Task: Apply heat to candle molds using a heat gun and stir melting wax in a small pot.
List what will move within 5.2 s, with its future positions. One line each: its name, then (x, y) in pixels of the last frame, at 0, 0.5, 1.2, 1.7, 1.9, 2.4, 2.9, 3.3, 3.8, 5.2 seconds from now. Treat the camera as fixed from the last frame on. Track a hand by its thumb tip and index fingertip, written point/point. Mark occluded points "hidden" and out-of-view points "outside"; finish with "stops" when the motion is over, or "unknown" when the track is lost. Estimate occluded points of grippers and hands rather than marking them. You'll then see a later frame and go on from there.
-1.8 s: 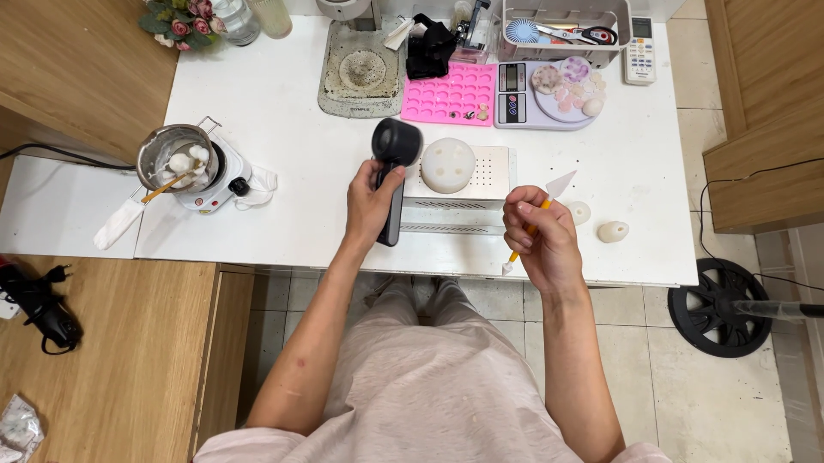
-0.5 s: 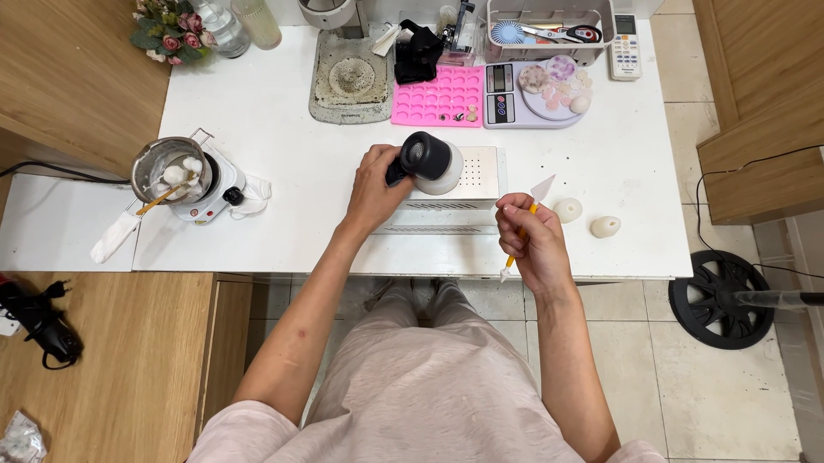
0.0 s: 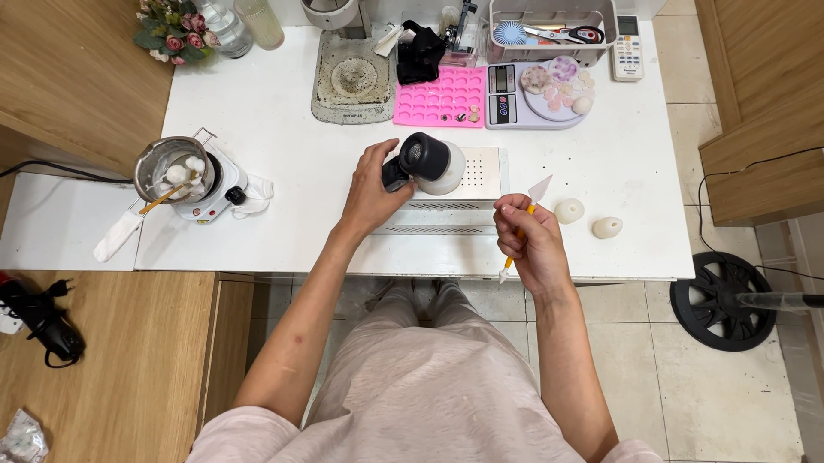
black handheld heat gun: (411, 163) (407, 161) (389, 164) (390, 158) (392, 158) (393, 158) (397, 166) (394, 168) (402, 159) (394, 170)
yellow sculpting tool with white tips: (525, 225) (511, 220) (508, 223) (507, 224) (507, 224) (506, 225) (506, 225) stops
left hand: (413, 186)/(398, 142) (413, 189)/(389, 141) (390, 184)/(387, 155) (394, 179)/(385, 142) (394, 178)/(384, 143) (397, 187)/(379, 151) (386, 193)/(376, 161) (388, 196)/(376, 162) (394, 193)/(386, 165) (392, 200)/(383, 154)
right hand: (506, 209)/(499, 209) (493, 201)/(487, 208) (491, 201)/(486, 207) (490, 203)/(483, 208) (490, 205)/(483, 210) (490, 204)/(486, 210) (488, 205)/(481, 210) (488, 205)/(481, 211) (487, 205)/(481, 213) (489, 220)/(493, 217)

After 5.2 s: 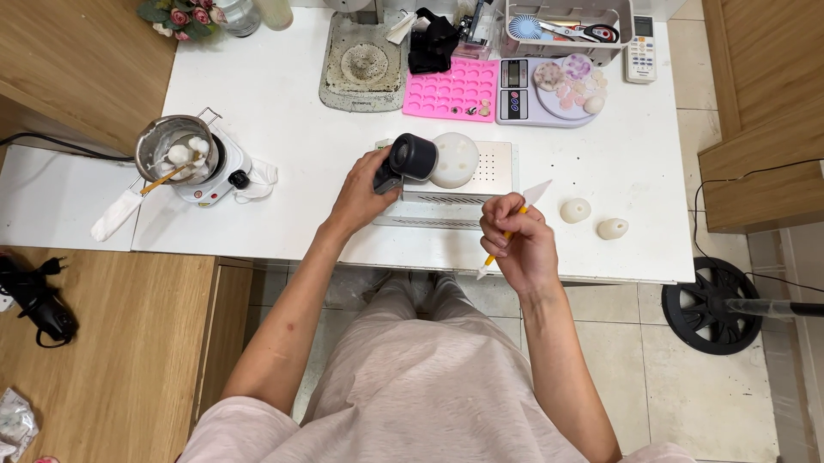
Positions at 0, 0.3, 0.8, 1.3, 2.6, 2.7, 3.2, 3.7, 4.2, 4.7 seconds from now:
black handheld heat gun: (403, 163) (398, 162) (376, 159) (354, 242) (417, 318) (420, 321) (410, 323) (402, 314) (403, 229) (383, 249)
yellow sculpting tool with white tips: (512, 228) (511, 224) (520, 215) (472, 232) hidden hidden hidden hidden (432, 272) (544, 218)
left hand: (400, 194)/(393, 146) (399, 191)/(387, 146) (384, 181)/(375, 155) (390, 243)/(397, 201) (409, 382)/(447, 333) (405, 385)/(443, 338) (406, 383)/(452, 314) (394, 369)/(451, 303) (435, 226)/(445, 210) (411, 240)/(411, 226)
right hand: (502, 218)/(506, 215) (513, 203)/(488, 201) (496, 203)/(484, 186) (470, 210)/(438, 201) (489, 326)/(477, 310) (488, 327)/(476, 311) (476, 320)/(459, 277) (466, 304)/(463, 260) (430, 288)/(417, 265) (541, 236)/(544, 229)

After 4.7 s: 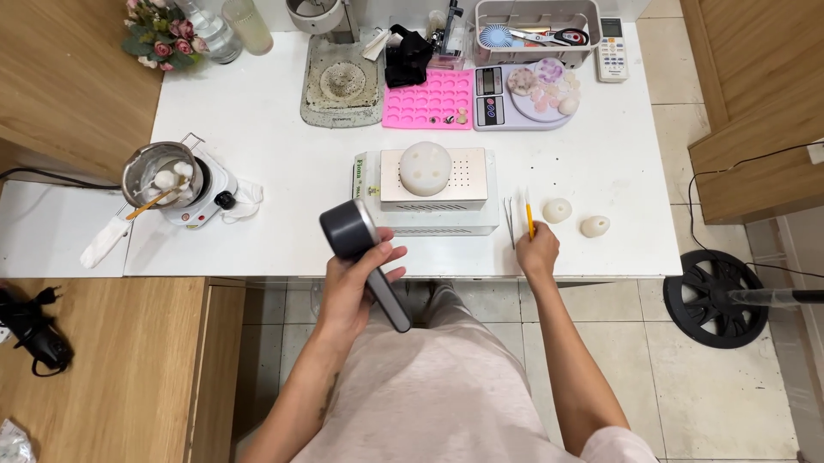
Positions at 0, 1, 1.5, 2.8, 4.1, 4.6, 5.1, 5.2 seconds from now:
black handheld heat gun: (362, 256) (385, 243) (494, 196) (494, 182) (469, 176) (470, 177) (471, 177) (464, 180)
left hand: (388, 246)/(389, 233) (404, 237)/(409, 232) (401, 299)/(382, 281) (455, 197)/(404, 124) (432, 206)/(397, 139) stops
right hand: (527, 237)/(530, 230) (471, 310)/(468, 261) (468, 232)/(481, 211) (469, 205)/(481, 201) (451, 205)/(464, 196) (454, 208)/(463, 188) (453, 206)/(466, 194) (451, 206)/(465, 195)

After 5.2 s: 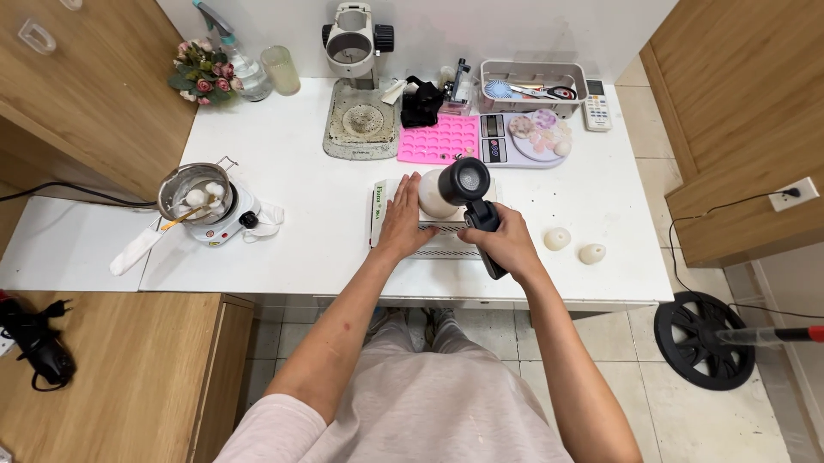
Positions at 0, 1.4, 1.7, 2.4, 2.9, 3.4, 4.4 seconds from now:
black handheld heat gun: (475, 208) (472, 211) (471, 210) (481, 203) (490, 188) stops
left hand: (436, 234)/(415, 175) (470, 205)/(410, 144) (483, 204)/(423, 133) (504, 112)/(445, 1) (509, 157)/(460, 49) (446, 241)/(413, 174) (449, 220)/(422, 170)
right hand: (464, 231)/(476, 222) (451, 232)/(463, 222) (450, 231)/(464, 224) (460, 227)/(473, 215) (470, 210)/(478, 202) (472, 212)/(481, 204) (478, 214)/(485, 207)

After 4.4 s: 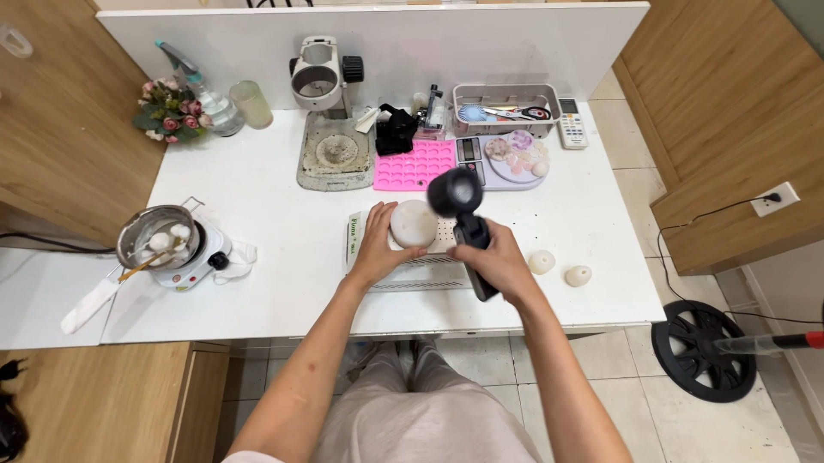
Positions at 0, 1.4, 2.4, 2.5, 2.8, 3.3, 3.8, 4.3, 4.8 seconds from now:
black handheld heat gun: (467, 224) (476, 243) (480, 244) (478, 245) (483, 248) stops
left hand: (426, 256)/(395, 204) (429, 259)/(397, 203) (435, 255)/(392, 198) (439, 267)/(401, 201) (409, 235)/(410, 224) (405, 231)/(404, 225) (417, 246)/(421, 234) (415, 239)/(416, 235) (412, 230)/(407, 234)
right hand: (452, 252)/(460, 243) (458, 268)/(467, 259) (461, 267)/(470, 260) (459, 269)/(469, 264) (464, 271)/(474, 266) (463, 271)/(473, 266) (463, 272)/(473, 267) (462, 273)/(473, 272) (462, 274)/(473, 274)

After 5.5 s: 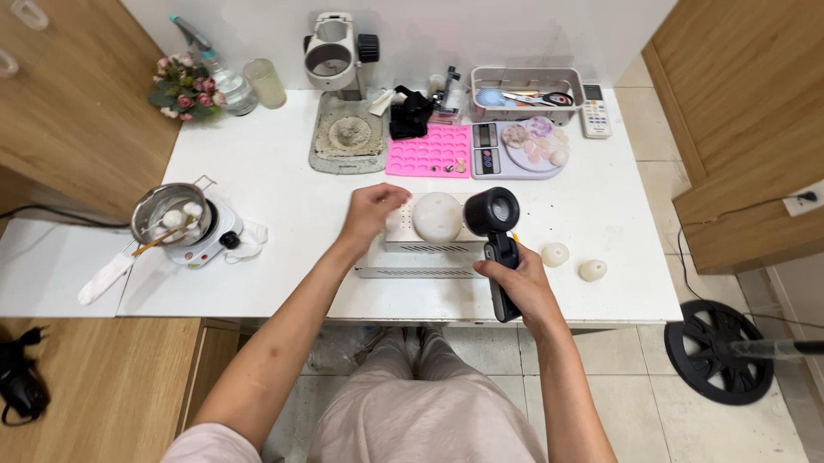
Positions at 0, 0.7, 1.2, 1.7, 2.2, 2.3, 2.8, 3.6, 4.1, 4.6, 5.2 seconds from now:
black handheld heat gun: (498, 243) (499, 241) (498, 242) (500, 242) (500, 245) (502, 247) (500, 245) (523, 253) (521, 252) (523, 249) (518, 245)
left hand: (399, 198)/(405, 198) (152, 212)/(157, 214) (162, 225)/(169, 219) (174, 211)/(180, 210) (161, 212)/(171, 209) (160, 213)/(169, 208) (164, 223)/(168, 211) (274, 241)/(263, 225) (276, 230)/(274, 225) (225, 199)/(222, 206) (174, 218)/(166, 213)
right hand: (478, 265)/(487, 263) (481, 264)/(489, 265) (481, 264)/(490, 265) (482, 265)/(490, 264) (480, 269)/(490, 267) (482, 269)/(492, 268) (482, 268)/(492, 266) (503, 276)/(512, 274) (501, 274)/(509, 271) (501, 272)/(512, 268) (497, 269)/(506, 266)

